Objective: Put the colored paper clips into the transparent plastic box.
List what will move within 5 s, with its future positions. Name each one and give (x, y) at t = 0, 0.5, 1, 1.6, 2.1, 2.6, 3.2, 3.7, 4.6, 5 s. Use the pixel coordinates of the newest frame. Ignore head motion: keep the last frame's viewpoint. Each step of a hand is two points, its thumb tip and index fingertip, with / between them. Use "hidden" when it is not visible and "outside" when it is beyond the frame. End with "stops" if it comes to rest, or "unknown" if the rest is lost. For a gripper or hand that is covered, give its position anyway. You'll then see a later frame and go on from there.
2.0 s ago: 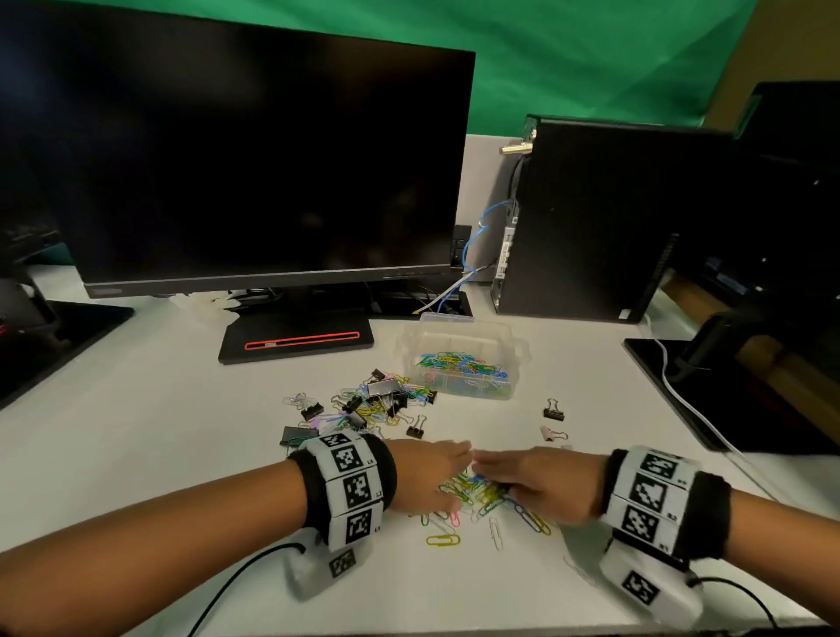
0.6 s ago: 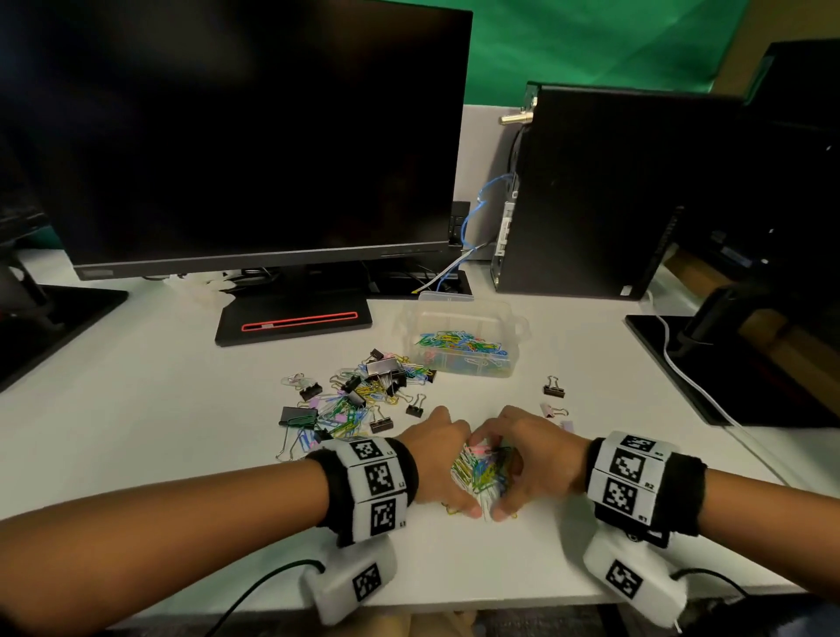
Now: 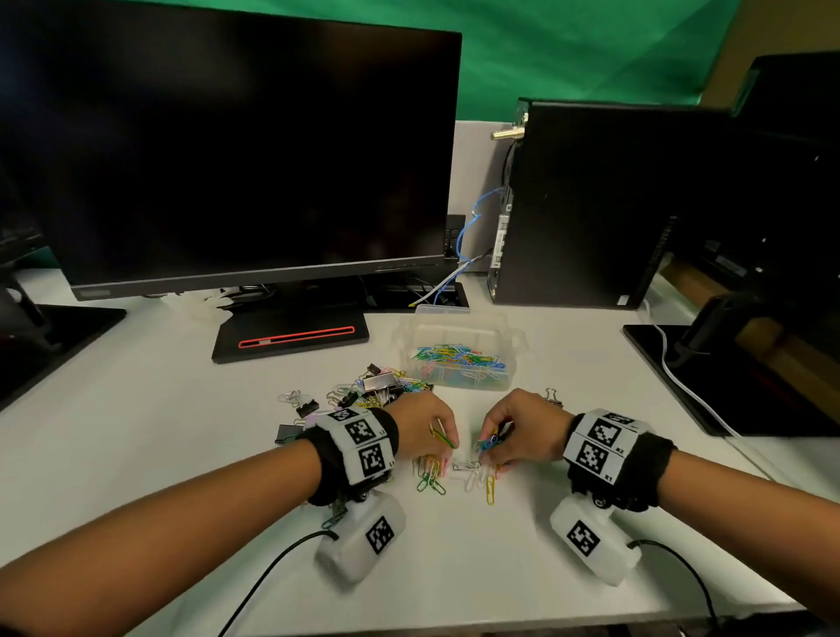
bunch of colored paper clips: (465, 447) (464, 352) (454, 355) hidden hidden hidden hidden hidden hidden hidden
left hand: (453, 450)/(455, 444) (452, 346)/(453, 341) (425, 336)/(448, 337) (421, 360)/(446, 347) (447, 417)/(448, 403) (448, 503)/(440, 441) (445, 488)/(442, 470) (440, 487)/(432, 476) (436, 476)/(427, 464) (436, 475)/(431, 462)
right hand: (484, 461)/(482, 455) (474, 348)/(475, 342) (480, 347)/(467, 356) (493, 364)/(470, 374) (510, 416)/(494, 409) (491, 508)/(458, 422) (467, 493)/(458, 478) (486, 463)/(485, 452) (493, 391)/(486, 387) (487, 520)/(476, 462)

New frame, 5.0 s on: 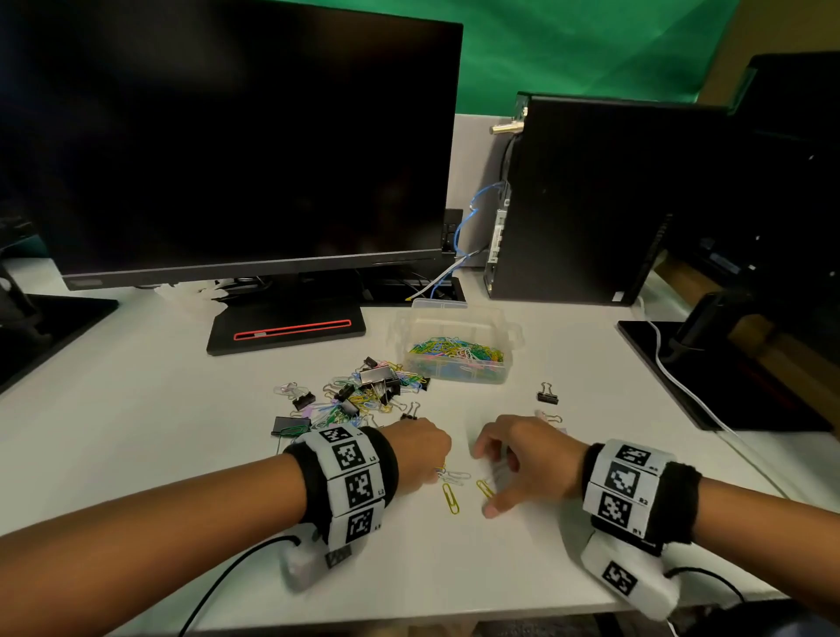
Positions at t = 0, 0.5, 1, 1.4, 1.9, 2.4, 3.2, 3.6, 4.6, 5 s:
bunch of colored paper clips: (338, 491) (338, 491) (338, 491) (338, 491) (338, 491) (338, 491) (340, 496) (356, 521) (379, 501) (382, 504)
left hand: (433, 467)/(428, 455) (431, 465)/(429, 466) (446, 369)/(443, 365) (452, 339)/(452, 331) (429, 341)/(449, 345) (351, 423)/(356, 419) (316, 434)/(318, 431) (327, 441)/(318, 428) (296, 473)/(322, 448) (304, 503)/(327, 436)
right hand: (483, 512)/(472, 454) (496, 481)/(484, 478) (496, 477)/(494, 473) (488, 453)/(480, 444) (474, 363)/(470, 357) (461, 357)/(451, 349) (360, 470)/(346, 457) (348, 505)/(332, 479) (423, 493)/(393, 451) (454, 523)/(419, 462)

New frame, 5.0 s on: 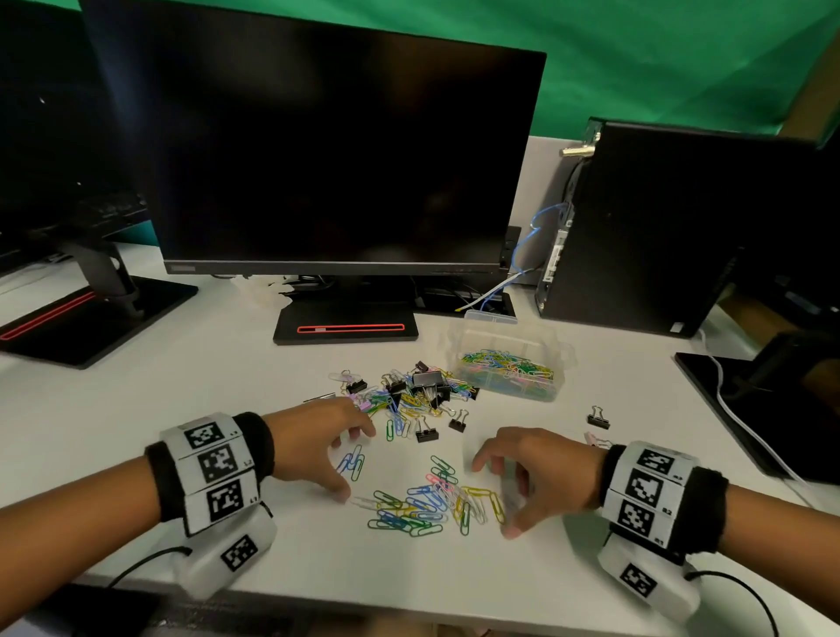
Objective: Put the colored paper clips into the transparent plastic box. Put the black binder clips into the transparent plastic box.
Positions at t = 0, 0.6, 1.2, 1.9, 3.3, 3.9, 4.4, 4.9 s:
bunch of colored paper clips: (430, 503) (440, 486) (444, 465) (499, 356) hidden hidden hidden hidden
large black binder clip: hidden hidden hidden hidden (426, 379) (428, 383) (484, 394) hidden
left hand: (359, 491)/(381, 431) (442, 519)/(438, 459) (432, 462)/(424, 458) (491, 357)/(482, 361) (398, 372)/(408, 368) (380, 415)/(393, 392) (382, 427)/(392, 401) (393, 413)/(387, 386)
right hand: (501, 531)/(468, 468) (450, 524)/(429, 453) (469, 470)/(467, 463) (520, 366)/(518, 365) (493, 359)/(499, 369) (426, 398)/(414, 376) (478, 410)/(476, 392) (498, 426)/(492, 410)

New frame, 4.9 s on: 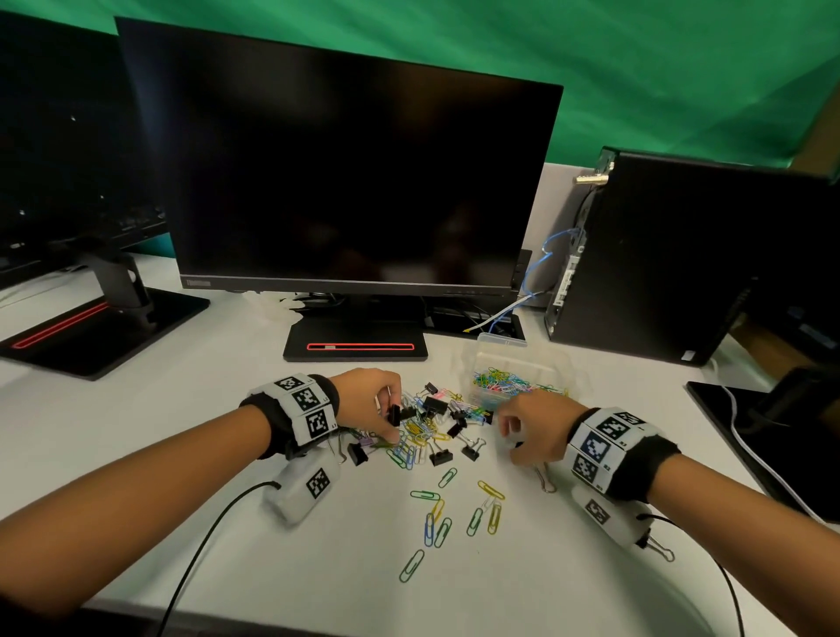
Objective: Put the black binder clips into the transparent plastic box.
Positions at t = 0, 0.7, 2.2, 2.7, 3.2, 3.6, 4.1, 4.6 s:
bunch of colored paper clips: hidden (391, 436) (425, 494) (440, 494) (458, 498) (445, 504) (443, 494) (444, 488)
small black binder clip: (395, 415) (357, 407) hidden (358, 409) stops
small black binder clip: hidden hidden hidden (470, 465) (500, 455) hidden hidden hidden
left hand: (402, 436)/(397, 408) (354, 404)/(359, 384) (373, 455)/(382, 427) (426, 498)/(425, 435) (455, 522)/(464, 457) (398, 586)/(410, 470) (440, 526)/(432, 471) (433, 490)/(430, 474)
right hand: (508, 453)/(503, 436) (392, 470)/(392, 417) (436, 462)/(404, 472) (472, 474)/(459, 456) (504, 462)/(489, 452) (498, 549)/(453, 446) (448, 528)/(438, 479) (453, 494)/(444, 480)

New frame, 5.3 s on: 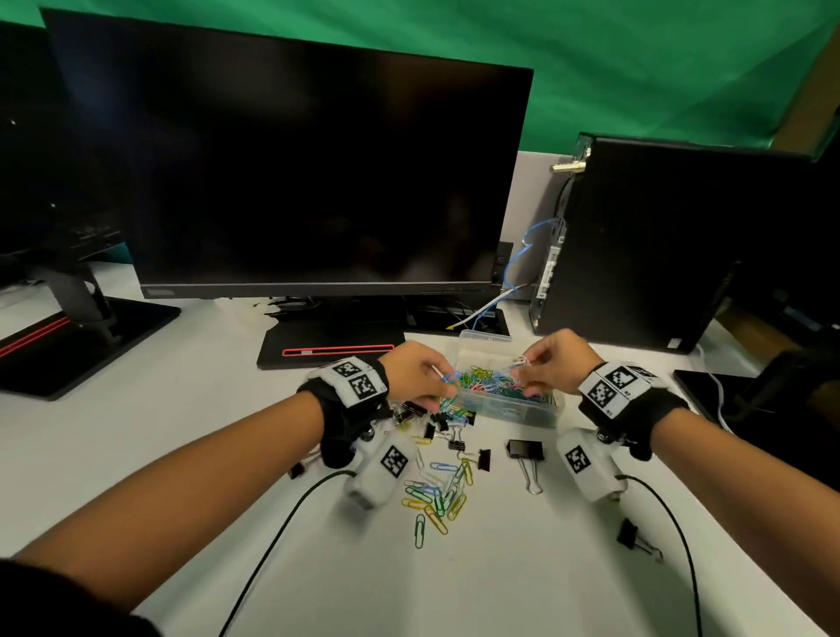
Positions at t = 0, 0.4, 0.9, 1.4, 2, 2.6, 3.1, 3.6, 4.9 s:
small bunch of colored paper clips: (437, 498) (437, 498) (437, 498) (437, 498) (433, 498) (433, 503) (433, 495) (480, 414) hidden
left hand: (453, 392)/(456, 388) (485, 359)/(489, 361) (431, 366)/(440, 365) (383, 442)/(407, 411) (395, 487)/(415, 458) (433, 540)/(424, 481) (429, 505)/(422, 485) (419, 485)/(404, 480) (423, 451)/(409, 455)
right hand: (510, 374)/(518, 376) (519, 379)/(507, 378) (487, 391)/(477, 392) (441, 469)/(418, 455) (445, 463)/(413, 459) (441, 523)/(425, 472) (438, 502)/(431, 490) (474, 412)/(475, 407) (493, 410)/(483, 417)

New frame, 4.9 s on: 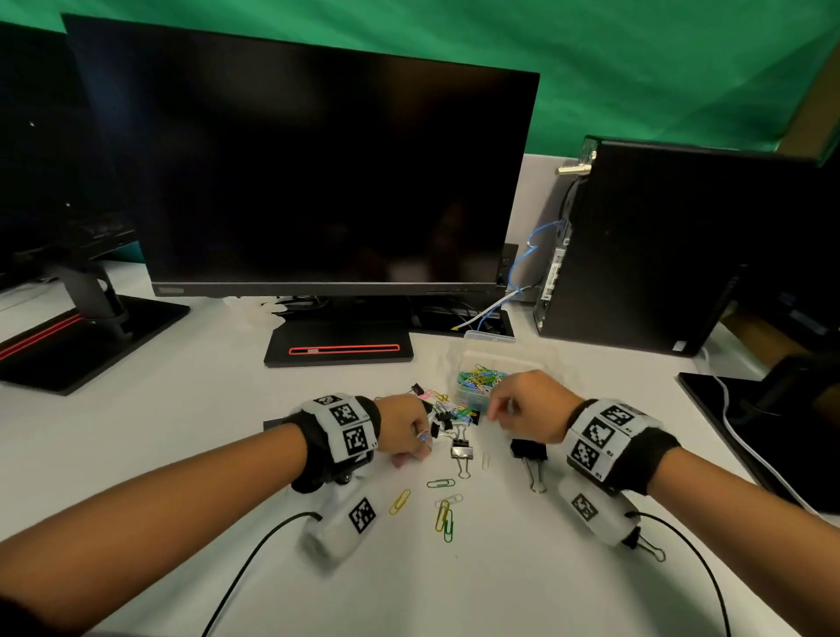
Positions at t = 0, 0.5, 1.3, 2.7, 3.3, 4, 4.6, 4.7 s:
yellow paper clip: (441, 516) (441, 516) (435, 524) (450, 523) (452, 531) (459, 531) stops
left hand: (427, 450)/(413, 454) (471, 370)/(471, 378) (499, 365)/(501, 365) (427, 501)/(407, 482) (414, 508)/(403, 498) (466, 544)/(457, 524) (463, 514)/(451, 510) (461, 513)/(438, 513)
right hand: (497, 410)/(488, 416) (478, 488)/(456, 479) (440, 522)/(432, 507) (463, 506)/(452, 504) (493, 485)/(476, 484) (511, 387)/(509, 390) (486, 517)/(482, 506) (486, 516)/(483, 509)

